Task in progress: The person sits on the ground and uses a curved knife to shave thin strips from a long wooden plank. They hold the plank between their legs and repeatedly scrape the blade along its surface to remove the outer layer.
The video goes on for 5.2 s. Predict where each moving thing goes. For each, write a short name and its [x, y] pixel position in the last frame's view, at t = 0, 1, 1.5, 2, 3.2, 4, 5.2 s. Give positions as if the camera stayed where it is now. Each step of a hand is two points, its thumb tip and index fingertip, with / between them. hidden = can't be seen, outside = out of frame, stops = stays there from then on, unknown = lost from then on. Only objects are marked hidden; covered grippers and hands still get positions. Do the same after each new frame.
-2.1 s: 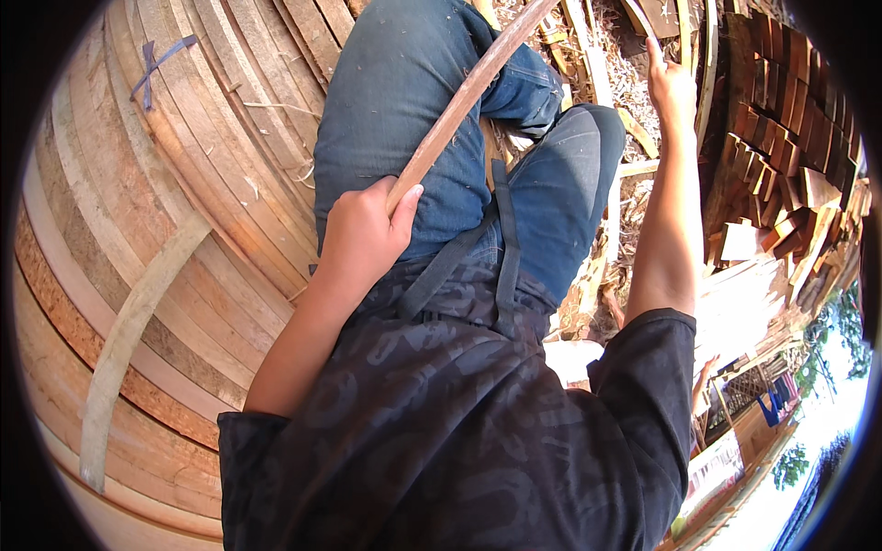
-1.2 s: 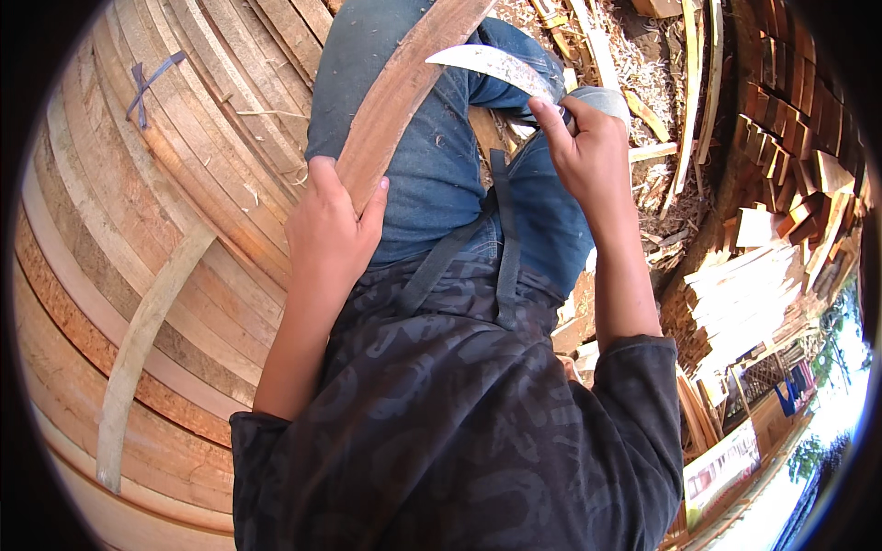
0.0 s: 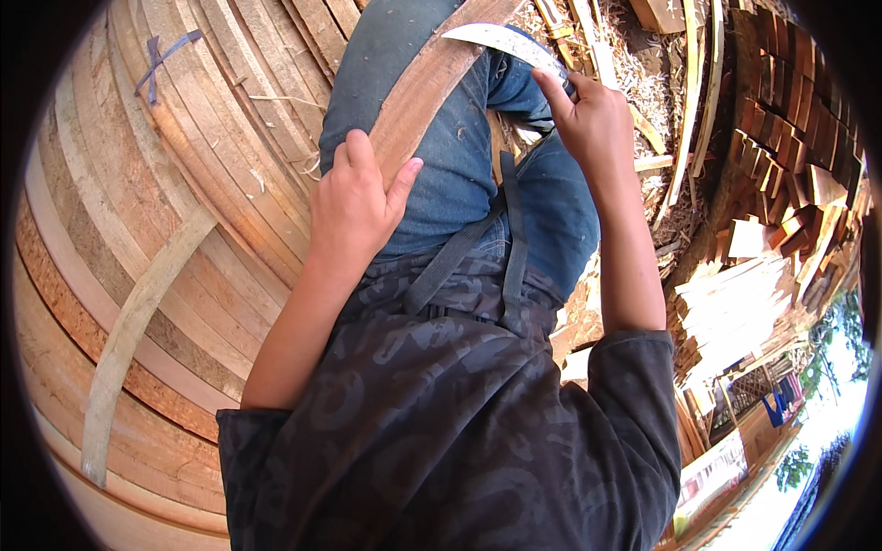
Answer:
long reddish wooden plank: [425, 85] [438, 70] [434, 70] [442, 67] [437, 70] [402, 115] [402, 110]
curved knife: [515, 44] [660, 27] [526, 24] [565, 0] [512, 48] [498, 91] [510, 40]
left hand: [420, 164]/[364, 156] [418, 158]/[365, 144] [418, 155]/[366, 144] [426, 150]/[371, 135] [418, 150]/[367, 136] [341, 216]/[317, 189] [362, 184]/[341, 206]
right hand: [532, 77]/[573, 110] [663, 60]/[666, 106] [540, 50]/[580, 73] [576, 26]/[605, 56] [524, 78]/[547, 113] [508, 124]/[517, 154] [520, 70]/[564, 96]

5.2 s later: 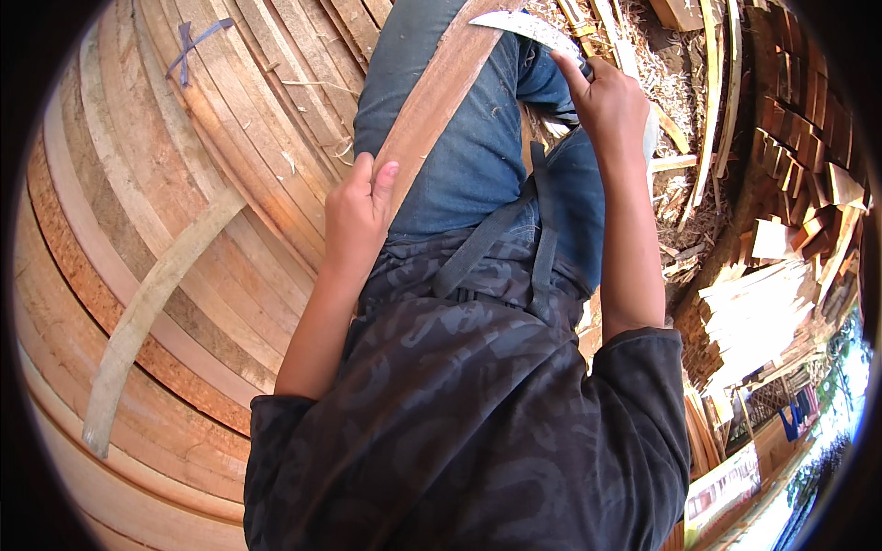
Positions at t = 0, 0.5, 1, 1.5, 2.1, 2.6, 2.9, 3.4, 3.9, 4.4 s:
long reddish wooden plank: [436, 94] [448, 88] [451, 93] [451, 91] stops
curved knife: [537, 30] [624, 18] [535, 71] [517, 64] [576, 47] [562, 26] [556, 30] [527, 43] [542, 49] hidden
left hand: [395, 163]/[373, 185] [396, 160]/[375, 183] [404, 150]/[380, 174] [409, 141]/[384, 166] [405, 142]/[384, 168] [408, 137]/[387, 164] stops
right hand: [549, 58]/[591, 86] [613, 32]/[633, 64] [551, 99]/[574, 131] [530, 87]/[572, 106] [589, 73]/[613, 103] [557, 60]/[596, 86] [567, 61]/[602, 90] [549, 58]/[587, 81] [552, 74]/[588, 104] [660, 7]/[667, 40]

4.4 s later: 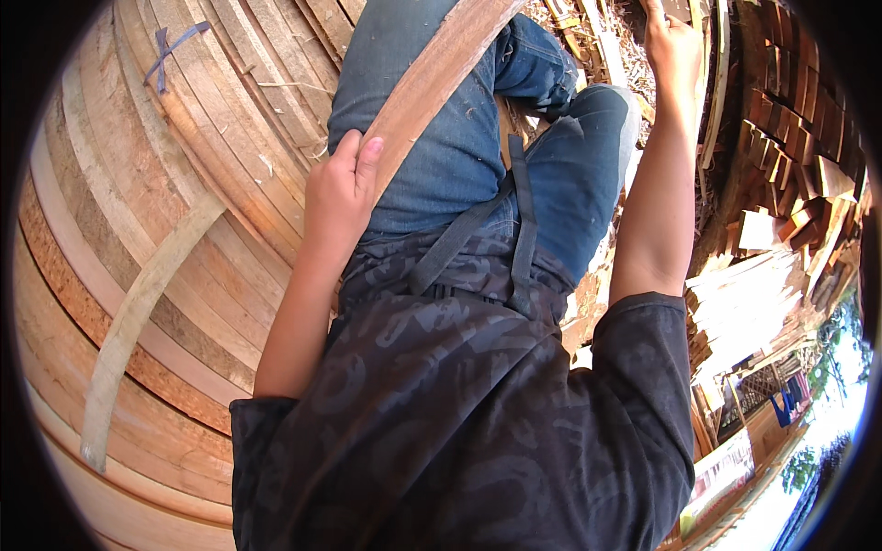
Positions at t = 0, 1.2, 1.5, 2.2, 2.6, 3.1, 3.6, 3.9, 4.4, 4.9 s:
long reddish wooden plank: [427, 85] [425, 85] [406, 108] [413, 98] [416, 98] [421, 104] [416, 119] [419, 113] stops
curved knife: hidden [524, 30] [489, 88] [451, 118] [463, 110] [679, 62] [468, 98] [486, 77] [561, 61] [495, 53]
left hand: [379, 136]/[360, 164] [381, 129]/[363, 160] [371, 144]/[345, 177] [375, 145]/[370, 173] [382, 142]/[371, 176] [378, 147]/[369, 180] stops
right hand: outside/[649, 31] [537, 64]/[562, 93] [502, 124]/[520, 140] [468, 143]/[509, 155] [476, 134]/[521, 137] [669, 86]/[671, 119] [483, 118]/[527, 128] [511, 86]/[554, 100] [575, 91]/[599, 117] [531, 67]/[567, 86]

